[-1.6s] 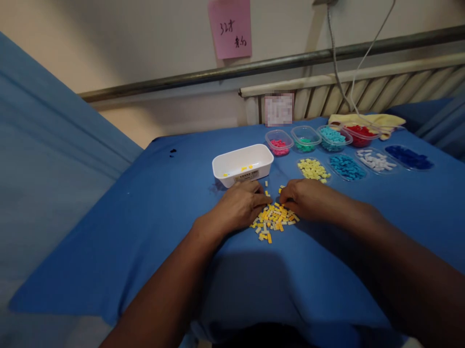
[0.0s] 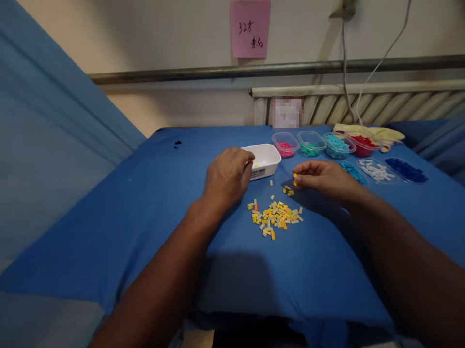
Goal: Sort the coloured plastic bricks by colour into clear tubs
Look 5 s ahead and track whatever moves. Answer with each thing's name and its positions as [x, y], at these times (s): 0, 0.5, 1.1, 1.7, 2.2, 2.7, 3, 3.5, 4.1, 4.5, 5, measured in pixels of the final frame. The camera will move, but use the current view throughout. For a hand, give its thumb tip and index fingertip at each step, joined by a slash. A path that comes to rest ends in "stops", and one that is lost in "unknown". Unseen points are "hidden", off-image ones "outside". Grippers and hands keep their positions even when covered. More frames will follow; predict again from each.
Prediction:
pinch of bright yellow bricks: hidden hidden hidden [289, 187] [268, 146] hidden hidden hidden hidden hidden hidden
left hand: [251, 167]/[254, 163] [259, 183]/[264, 180] [254, 197]/[256, 199] [248, 210]/[257, 212] [251, 186]/[256, 187] [252, 181]/[259, 175] [269, 231]/[276, 226] [267, 201]/[271, 200] [266, 206]/[272, 204] [268, 215]/[269, 217] [262, 202]/[265, 204]
right hand: [291, 182]/[294, 174] [274, 158]/[269, 154] [292, 192]/[283, 194] [293, 190]/[290, 189] [272, 152]/[268, 148] [289, 210]/[274, 208] [289, 215]/[280, 214] [299, 205]/[290, 207] [295, 209]/[287, 212] [296, 209]/[289, 214] [294, 215]/[289, 224]

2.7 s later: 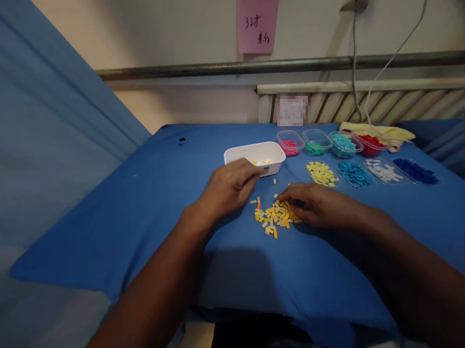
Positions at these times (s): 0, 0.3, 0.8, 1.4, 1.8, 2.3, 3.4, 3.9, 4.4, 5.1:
left hand: [255, 177]/[263, 172] [272, 228]/[279, 223] [270, 198]/[274, 198] [269, 203]/[275, 201] [271, 212]/[272, 214] [265, 200]/[268, 201] [267, 203]/[273, 206] [262, 167]/[266, 162] [269, 196]/[275, 192] [268, 200]/[271, 198]
right hand: [292, 207]/[277, 206] [292, 213]/[283, 212] [302, 203]/[293, 205] [299, 207]/[290, 210] [299, 207]/[292, 212] [297, 213]/[292, 222] [293, 203]/[289, 205] [277, 160]/[270, 161] [298, 198]/[291, 199] [285, 199]/[280, 200]

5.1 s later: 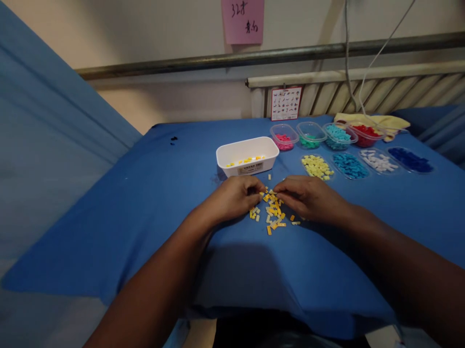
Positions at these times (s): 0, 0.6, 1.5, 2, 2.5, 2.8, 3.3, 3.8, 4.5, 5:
pinch of bright yellow bricks: hidden hidden hidden hidden hidden hidden hidden hidden [266, 201] [249, 158]
left hand: [262, 198]/[265, 196] [275, 192]/[272, 190] [264, 200]/[266, 201] [262, 190]/[265, 191] [264, 182]/[270, 181] [265, 191]/[267, 193] [234, 155]/[238, 149] [275, 200]/[281, 204] [263, 202]/[264, 205] [247, 163]/[249, 161]
right hand: [278, 196]/[274, 197] [276, 192]/[281, 190] [302, 200]/[293, 205] [299, 198]/[291, 201] [297, 178]/[290, 178] [272, 146]/[267, 145] [306, 209]/[296, 215] [308, 208]/[299, 214] [305, 209]/[303, 217] [287, 201]/[278, 201]

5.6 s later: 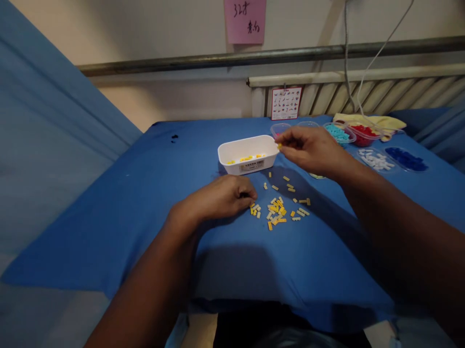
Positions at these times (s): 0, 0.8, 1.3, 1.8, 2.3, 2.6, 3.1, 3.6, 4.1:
pinch of bright yellow bricks: hidden hidden hidden hidden [248, 205] [248, 207] [251, 180] hidden hidden
pinch of bright yellow bricks: hidden hidden hidden hidden hidden hidden [280, 207] [288, 179] hidden
left hand: [252, 203]/[255, 208] [254, 215]/[258, 210] [245, 210]/[251, 211] [244, 211]/[249, 210] [244, 213]/[252, 209] [244, 214]/[251, 212] [249, 184]/[253, 182] [253, 173]/[257, 170] [275, 215]/[280, 218]
right hand: [281, 153]/[274, 147] [287, 215]/[272, 212] [286, 210]/[275, 212] [284, 209]/[277, 212] [282, 208]/[277, 207] [284, 210]/[277, 210] [286, 210]/[279, 212] [291, 186]/[287, 179] [259, 148]/[255, 145]

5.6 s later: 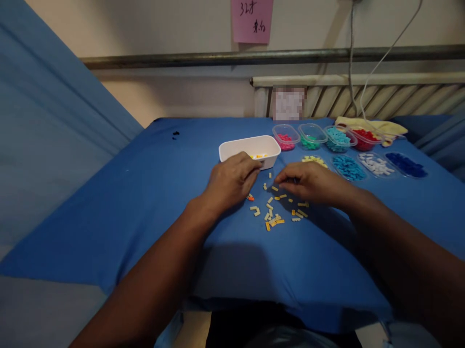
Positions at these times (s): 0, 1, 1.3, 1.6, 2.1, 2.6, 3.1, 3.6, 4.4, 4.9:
pinch of bright yellow bricks: hidden hidden hidden hidden [280, 219] [286, 215] [268, 147] hidden hidden hidden
left hand: [256, 171]/[260, 168] [266, 213]/[275, 215] [265, 217]/[273, 221] [265, 214]/[267, 219] [268, 221]/[267, 222] [268, 211]/[269, 213] [243, 161]/[247, 157] unknown
right hand: [281, 184]/[273, 185] [307, 210]/[301, 214] [297, 209]/[300, 219] [298, 209]/[295, 213] [285, 220]/[286, 227] [293, 218]/[292, 223] [272, 151]/[269, 150] [285, 170]/[278, 169] [282, 185]/[280, 191] [283, 183]/[281, 190]

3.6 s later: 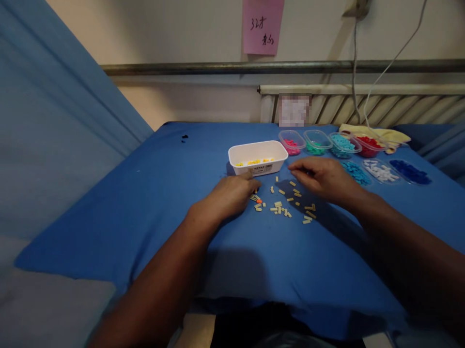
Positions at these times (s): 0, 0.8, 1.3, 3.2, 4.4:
small orange brick: [259, 202] [259, 202] [259, 202] hidden [188, 138]
bunch of pale yellow bricks: [282, 204] [282, 204] [282, 204] [282, 204] [298, 207]
right hand: [294, 173]/[286, 172] [290, 188]/[287, 193] [290, 186]/[288, 192] [286, 187]/[284, 194] [300, 163]/[287, 166]

